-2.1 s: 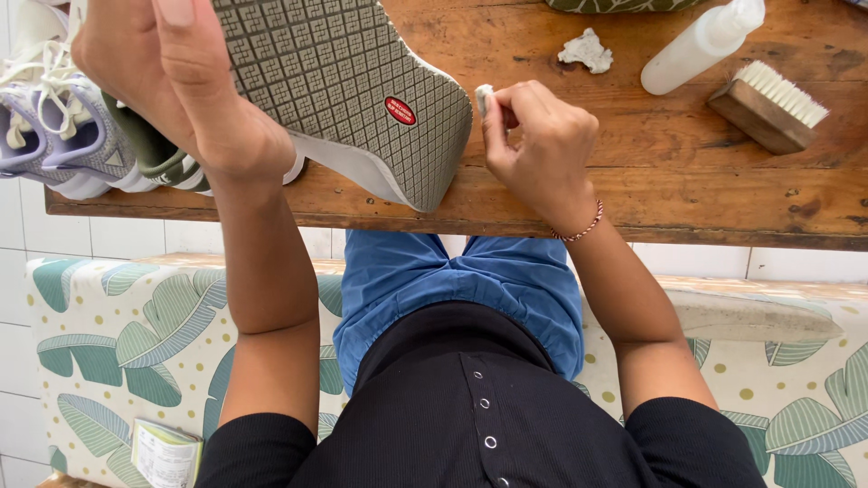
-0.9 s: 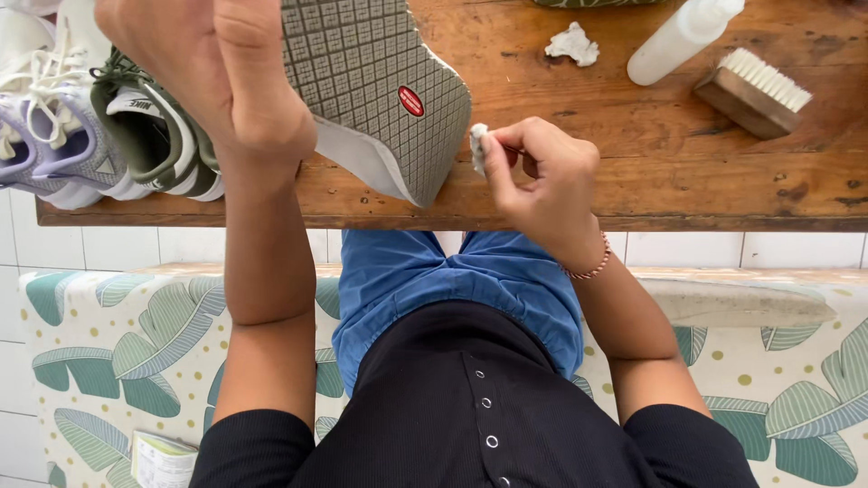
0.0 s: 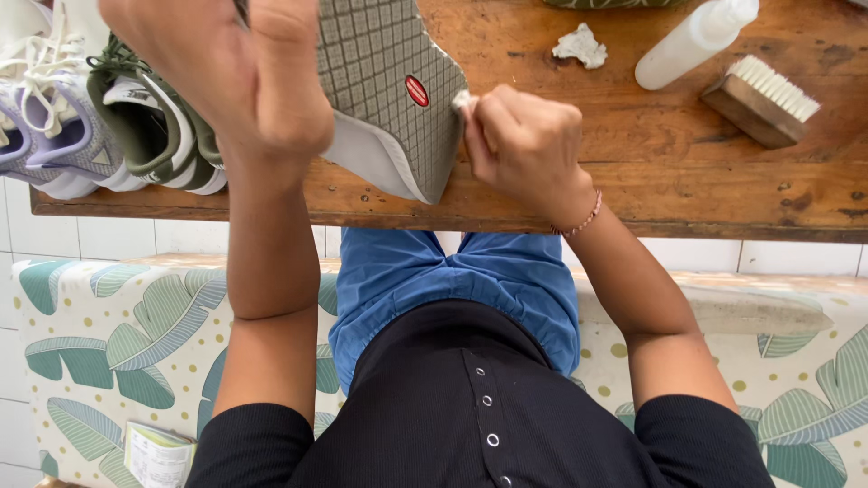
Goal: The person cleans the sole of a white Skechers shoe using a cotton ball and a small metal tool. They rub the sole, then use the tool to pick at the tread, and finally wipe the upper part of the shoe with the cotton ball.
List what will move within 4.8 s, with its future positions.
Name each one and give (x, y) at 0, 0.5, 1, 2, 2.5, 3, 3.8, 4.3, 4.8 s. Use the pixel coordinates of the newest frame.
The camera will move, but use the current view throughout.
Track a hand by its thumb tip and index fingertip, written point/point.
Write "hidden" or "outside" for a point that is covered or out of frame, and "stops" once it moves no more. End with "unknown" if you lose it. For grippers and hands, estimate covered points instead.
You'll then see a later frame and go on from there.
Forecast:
white Skechers shoe: (372, 74) (370, 71) (348, 61) (411, 77) (388, 83) (273, 109) (284, 127) (317, 140) (345, 128)
white cotton wad: (462, 102) (437, 116) (480, 107) (461, 126) (412, 202) (460, 130) (449, 106) (439, 168) (393, 259)
right hand: (463, 111)/(487, 137) (442, 123)/(465, 147) (488, 104)/(497, 125) (463, 135)/(476, 157) (425, 214)/(432, 221) (464, 119)/(474, 143) (454, 114)/(472, 128) (439, 170)/(462, 198) (402, 261)/(431, 280)

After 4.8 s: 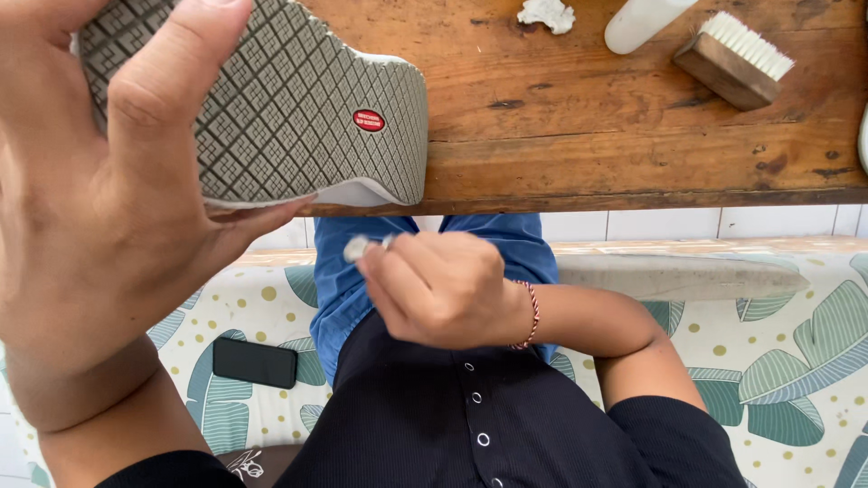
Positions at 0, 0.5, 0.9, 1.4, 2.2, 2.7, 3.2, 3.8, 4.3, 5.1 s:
white Skechers shoe: (278, 108) (244, 116) (244, 119) (284, 132) (226, 121) (224, 120) (231, 123) (222, 127) (235, 125) (218, 132)
white cotton wad: (358, 249) (435, 96) (427, 94) (412, 184) (429, 106) (412, 147) (436, 134) (424, 108) (405, 197) (428, 118)
left hand: (372, 192)/(231, 11) (319, 189)/(172, 19) (325, 177)/(183, 39) (346, 185)/(222, 43) (293, 172)/(149, 60) (294, 203)/(143, 61) (295, 204)/(139, 82) (279, 200)/(143, 117) (290, 198)/(152, 120) (266, 201)/(124, 146)
right hand: (367, 252)/(400, 269) (441, 99)/(457, 125) (432, 106)/(448, 123) (413, 198)/(428, 215) (437, 111)/(451, 131) (413, 157)/(434, 177) (436, 144)/(452, 169) (427, 122)/(444, 139) (407, 208)/(428, 232) (435, 123)/(447, 144)

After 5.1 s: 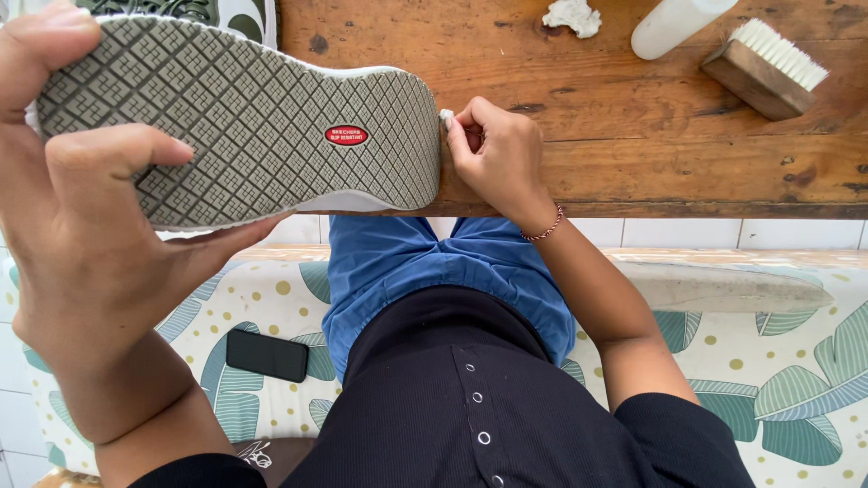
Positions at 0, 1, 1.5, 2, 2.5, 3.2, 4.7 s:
white Skechers shoe: (244, 129) (244, 140) (245, 136) (247, 123) (235, 128) (252, 207) (280, 212)
white cotton wad: (446, 118) (455, 134) (444, 135) (396, 256) (450, 138) (434, 136) (455, 143)
left hand: (288, 198)/(154, 141) (278, 204)/(157, 159) (285, 202)/(161, 160) (298, 197)/(152, 134) (266, 197)/(134, 139) (251, 277)/(63, 253) (271, 278)/(118, 257)
right hand: (453, 124)/(465, 145) (458, 134)/(472, 157) (448, 146)/(464, 163) (404, 257)/(425, 274) (454, 136)/(468, 156) (440, 145)/(455, 161) (460, 150)/(477, 167)

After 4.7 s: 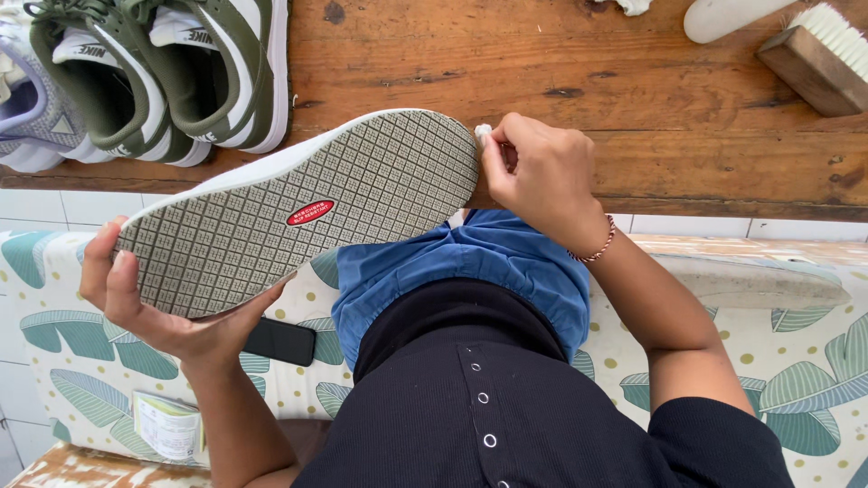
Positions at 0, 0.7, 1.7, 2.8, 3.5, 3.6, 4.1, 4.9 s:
white Skechers shoe: (298, 210) (302, 214) (304, 213) (312, 219) (349, 193) (363, 206) (426, 188) (423, 113)
white cotton wad: (483, 133) (468, 212) (477, 183) (499, 152) (564, 162) (566, 171) (630, 36) outside
thin metal pick: hidden hidden hidden hidden hidden hidden (578, 119) (582, 9)
left hand: (287, 278)/(126, 265) (295, 282)/(132, 263) (299, 279)/(147, 271) (302, 293)/(178, 287) (300, 275)/(149, 240) (304, 267)/(171, 223) (322, 208)/(376, 213) (367, 209)/(398, 209)
right hand: (488, 140)/(504, 160) (457, 230)/(483, 259) (475, 195)/(496, 217) (499, 161)/(515, 181) (593, 172)/(568, 166) (591, 183)/(566, 176) (686, 31)/(635, 30) outside

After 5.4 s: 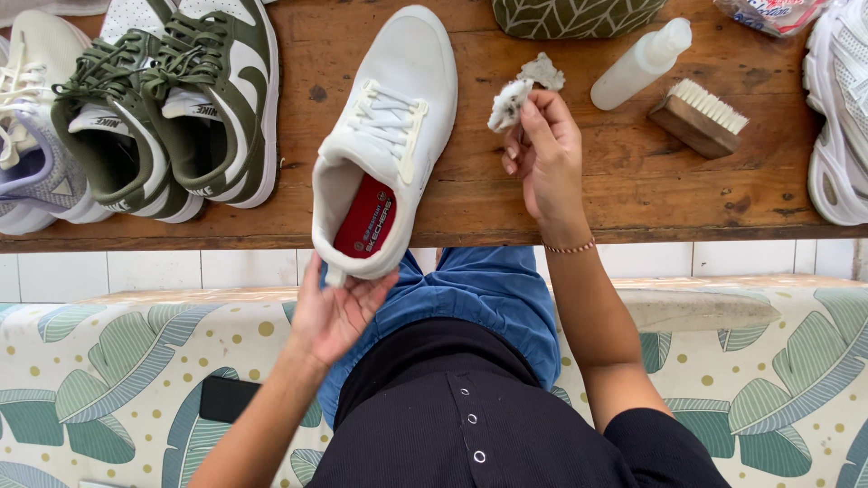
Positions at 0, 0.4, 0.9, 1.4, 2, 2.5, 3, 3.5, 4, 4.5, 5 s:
white cotton wad: (510, 104) (515, 146) (509, 153) (514, 166) (532, 158) (523, 171) (516, 180) (530, 182) (535, 186) (534, 135) (523, 139)
thin metal pick: (529, 111) (542, 129) (555, 148) (602, 174) stops
translucent white plastic bottle: (639, 65) (639, 65) (639, 65) (639, 65) (639, 65) (639, 65) (639, 65) (639, 65) (639, 65) (626, 81) (563, 96)
left hand: (318, 256)/(381, 264) (476, 259)/(469, 230) (501, 154)/(512, 144) (499, 176)/(507, 163) (499, 156)/(504, 151) (516, 168)/(511, 144) (516, 177)/(513, 148) (518, 170)/(516, 163) (523, 183)/(523, 161) (509, 142)/(517, 132) (501, 133)/(519, 122)
right hand: (527, 114)/(523, 115) (533, 173)/(529, 152) (572, 166)/(554, 155) (540, 180)/(542, 154) (559, 170)/(562, 164) (541, 175)/(555, 151) (527, 180)/(533, 163) (542, 164)/(530, 169) (527, 183)/(545, 129) (608, 78)/(649, 58) (563, 87)/(553, 100)

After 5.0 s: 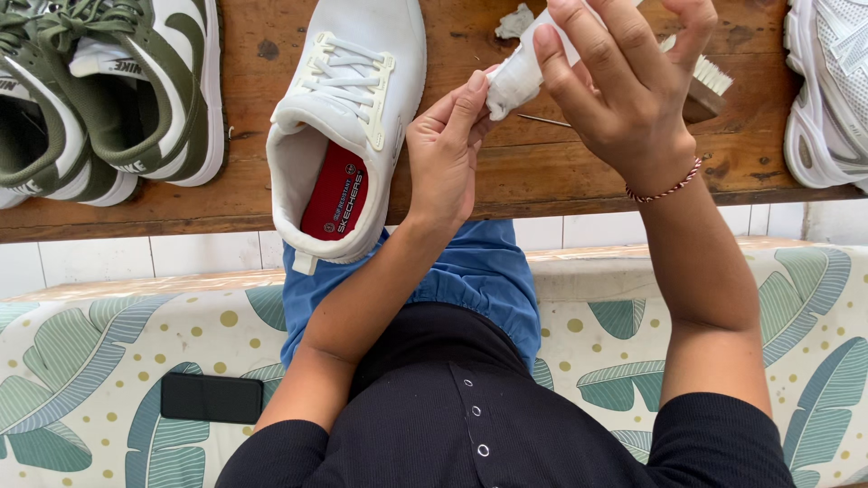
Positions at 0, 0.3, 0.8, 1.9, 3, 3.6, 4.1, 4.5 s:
white cotton wad: (505, 98) (499, 97) (508, 90) (495, 77) (502, 103) (518, 149) (513, 153) (533, 136)
translucent white plastic bottle: (556, 41) (543, 40) (546, 35) (596, 28) (600, 38) stops
left hand: (481, 90)/(500, 78) (477, 89)/(496, 74) (474, 88)/(496, 76) (463, 91)/(480, 76) (480, 111)/(497, 104) (512, 136)/(514, 133) (504, 141)/(495, 135) (397, 262)/(259, 265)
right hand: (554, 33)/(543, 48) (548, 34)/(541, 57) (576, 3)/(557, 30) (573, 36)/(610, 18) (499, 137)/(519, 108) (522, 162)/(527, 150) (527, 168)/(531, 157) (550, 149)/(551, 133)

